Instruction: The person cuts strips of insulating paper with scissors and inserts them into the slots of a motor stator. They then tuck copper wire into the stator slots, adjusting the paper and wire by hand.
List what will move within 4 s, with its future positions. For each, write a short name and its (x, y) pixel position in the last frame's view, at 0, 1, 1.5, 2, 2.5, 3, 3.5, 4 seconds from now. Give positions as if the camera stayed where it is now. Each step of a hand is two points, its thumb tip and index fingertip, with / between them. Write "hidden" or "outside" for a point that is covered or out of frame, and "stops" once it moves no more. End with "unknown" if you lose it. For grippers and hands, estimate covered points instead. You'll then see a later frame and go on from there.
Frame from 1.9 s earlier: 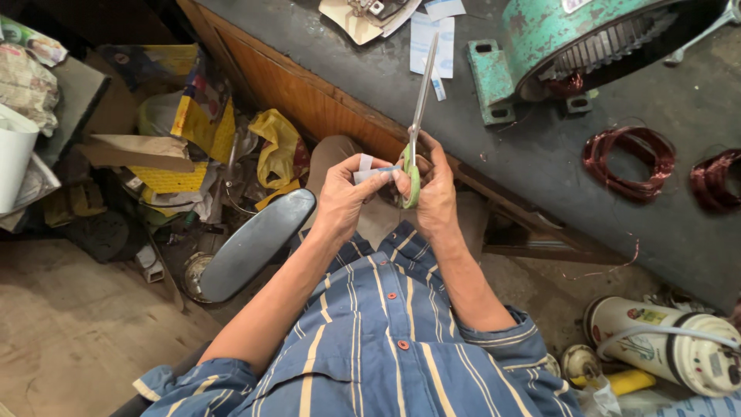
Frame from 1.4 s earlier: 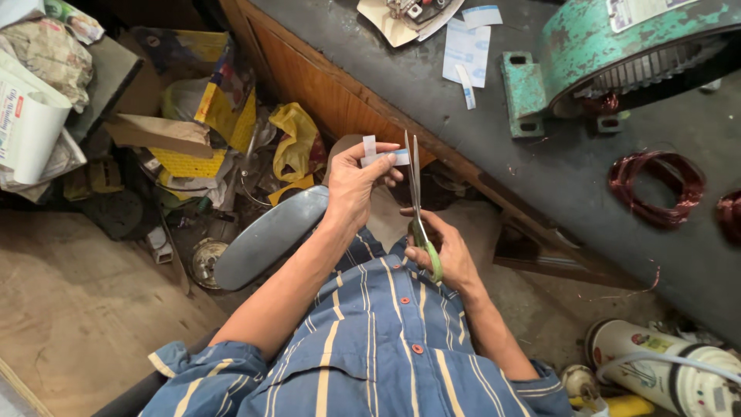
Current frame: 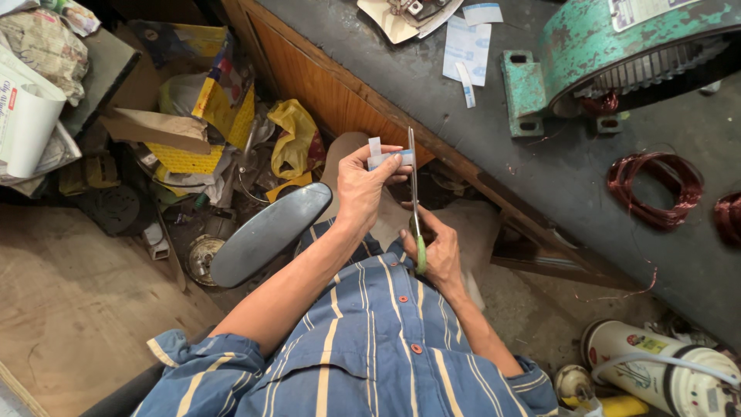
green-handled scissors: (416, 211) (453, 90) (460, 67) stops
narrow insulating paper strip: (375, 148) (374, 160) (369, 157) (364, 140) (369, 142) (396, 170) (394, 175) (391, 180)
blue-printed insulating paper piece: (483, 13) (483, 13) (476, 11) (469, 4) (407, 153) (394, 155) (396, 161) (397, 166)
left hand: (397, 155)/(400, 148) (383, 163)/(396, 160) (390, 165)/(391, 156) (374, 143)/(383, 129) (382, 148)/(388, 125) (391, 161)/(395, 164) (384, 166)/(392, 163) (387, 171)/(393, 167)
right hand: (403, 234)/(405, 204) (462, 128)/(463, 96) (492, 15)/outside (473, 11)/outside (400, 167)/(403, 153) (400, 170)/(407, 141) (399, 179)/(412, 147) (397, 185)/(416, 151)

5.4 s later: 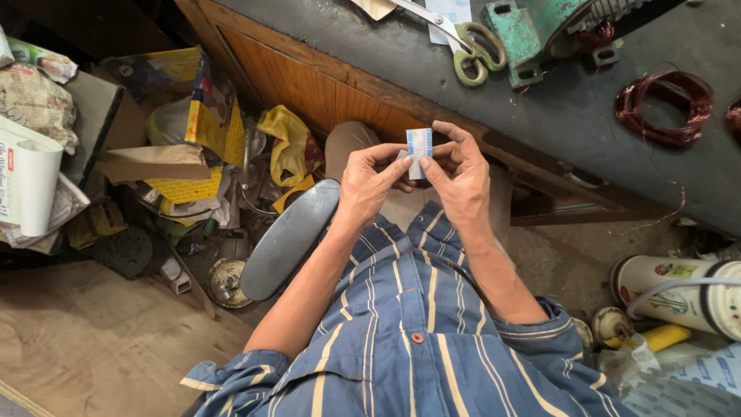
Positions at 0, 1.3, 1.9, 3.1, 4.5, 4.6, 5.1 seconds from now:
green-handled scissors: (449, 31) (446, 33) (448, 50) (450, 116) (464, 97) (463, 92) (474, 16)
narrow insulating paper strip: (417, 159) (404, 147) (398, 96) (446, 50) (456, 49) (455, 49) (445, 47)
blue-printed insulating paper piece: (419, 144) (402, 140) (395, 90) (446, 43) (454, 43) (453, 43) (445, 43)
left hand: (409, 157)/(415, 151) (400, 148)/(404, 144) (394, 95)/(397, 92) (442, 53)/(436, 41) (454, 53)/(453, 40) (453, 52)/(451, 39) (442, 46)/(444, 37)
right hand: (422, 160)/(436, 125) (475, 65)/(472, 31) (467, 88)/(477, 35) (439, 149)/(445, 123) (451, 115)/(454, 95) (448, 114)/(454, 94) (474, 51)/outside

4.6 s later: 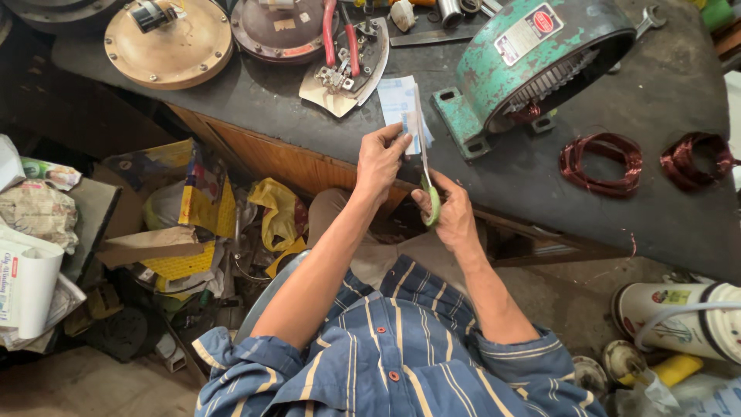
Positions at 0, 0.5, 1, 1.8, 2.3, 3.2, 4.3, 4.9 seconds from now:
green-handled scissors: (425, 169) (424, 108) (416, 80) stops
narrow insulating paper strip: (412, 133) (404, 134) (398, 140) (411, 148) (432, 164) (594, 185) (580, 188) (579, 187)
blue-printed insulating paper piece: (410, 129) (402, 130) (398, 137) (410, 150) (431, 166) (596, 185) (582, 186) (579, 187)
folded insulating paper strip: hidden hidden hidden hidden hidden (587, 178) (592, 122) (559, 112)
left hand: (410, 137)/(409, 124) (400, 134)/(402, 124) (395, 138)/(403, 131) (405, 153)/(409, 157) (424, 166)/(425, 177) (583, 189)/(569, 186) (577, 119)/(597, 102) (625, 151)/(661, 123)
right hand: (411, 193)/(416, 172) (427, 138)/(436, 95) (414, 113)/(406, 104) (430, 134)/(419, 125) (445, 159)/(445, 140) (603, 189)/(609, 180) (589, 193)/(596, 184) (590, 189)/(598, 181)

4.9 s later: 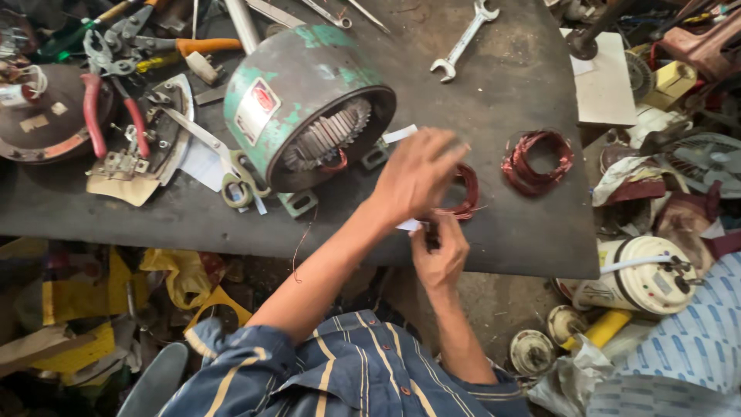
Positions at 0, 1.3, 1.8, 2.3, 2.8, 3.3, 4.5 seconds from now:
narrow insulating paper strip: (409, 225) (385, 137) (403, 150) (423, 152) (414, 153) hidden (280, 173)
blue-printed insulating paper piece: (408, 225) (412, 130) hidden hidden hidden (423, 143) (423, 143)
left hand: (443, 180)/(462, 149) (233, 102)/(269, 105) (222, 115)/(263, 106) (203, 106)/(250, 90) (210, 98)/(256, 84) (217, 110)/(263, 97) (228, 114)/(260, 94)
right hand: (420, 224)/(425, 215) (427, 127)/(434, 115) (416, 137)/(419, 127) (420, 136)/(420, 126) (412, 134)/(412, 124) (311, 169)/(317, 161) (313, 171)/(317, 161)

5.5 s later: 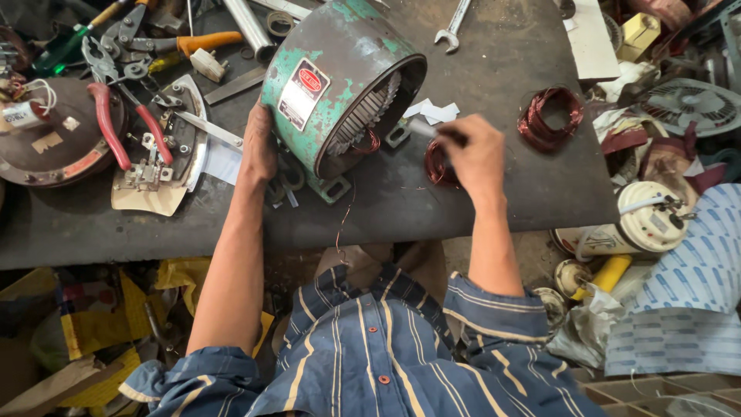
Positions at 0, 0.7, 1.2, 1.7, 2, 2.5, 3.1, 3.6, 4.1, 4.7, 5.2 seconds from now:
narrow insulating paper strip: (423, 130) (404, 184) stops
blue-printed insulating paper piece: (447, 111) (430, 106) (458, 98) (433, 116) (441, 116) (455, 87) (372, 151) (362, 152) (366, 149) (363, 148) (359, 140)
left hand: (259, 109)/(284, 80) (259, 108)/(285, 81) (257, 109)/(284, 84) (257, 109)/(284, 87) (258, 108)/(283, 88) (257, 110)/(282, 90) (256, 107)/(282, 94) (256, 109)/(284, 91) (256, 110)/(283, 93) (259, 99)/(287, 90) (275, 91)/(296, 67)
right hand: (438, 138)/(441, 127) (437, 110)/(439, 97) (467, 96)/(469, 89) (429, 115)/(431, 101) (449, 116)/(454, 98) (464, 95)/(465, 82) (372, 161)/(372, 144) (361, 162)/(362, 141) (359, 154)/(361, 141) (354, 148)/(359, 139) (356, 142)/(361, 134)

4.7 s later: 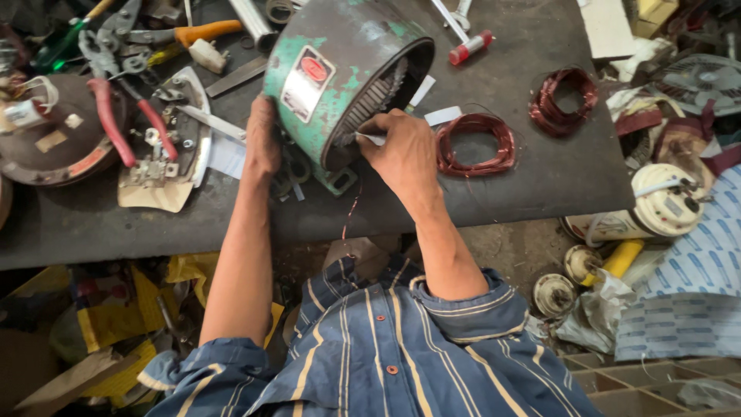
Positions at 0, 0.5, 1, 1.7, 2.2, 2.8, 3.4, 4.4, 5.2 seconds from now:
blue-printed insulating paper piece: (370, 138) (366, 129) (364, 127) (357, 131) stops
left hand: (263, 90)/(290, 80) (279, 82)/(299, 55) (284, 80)/(298, 53) (266, 97)/(288, 65) (266, 100)/(295, 82) (265, 97)/(293, 76) (267, 97)/(300, 77) (255, 105)/(291, 86) (236, 114)/(275, 94)

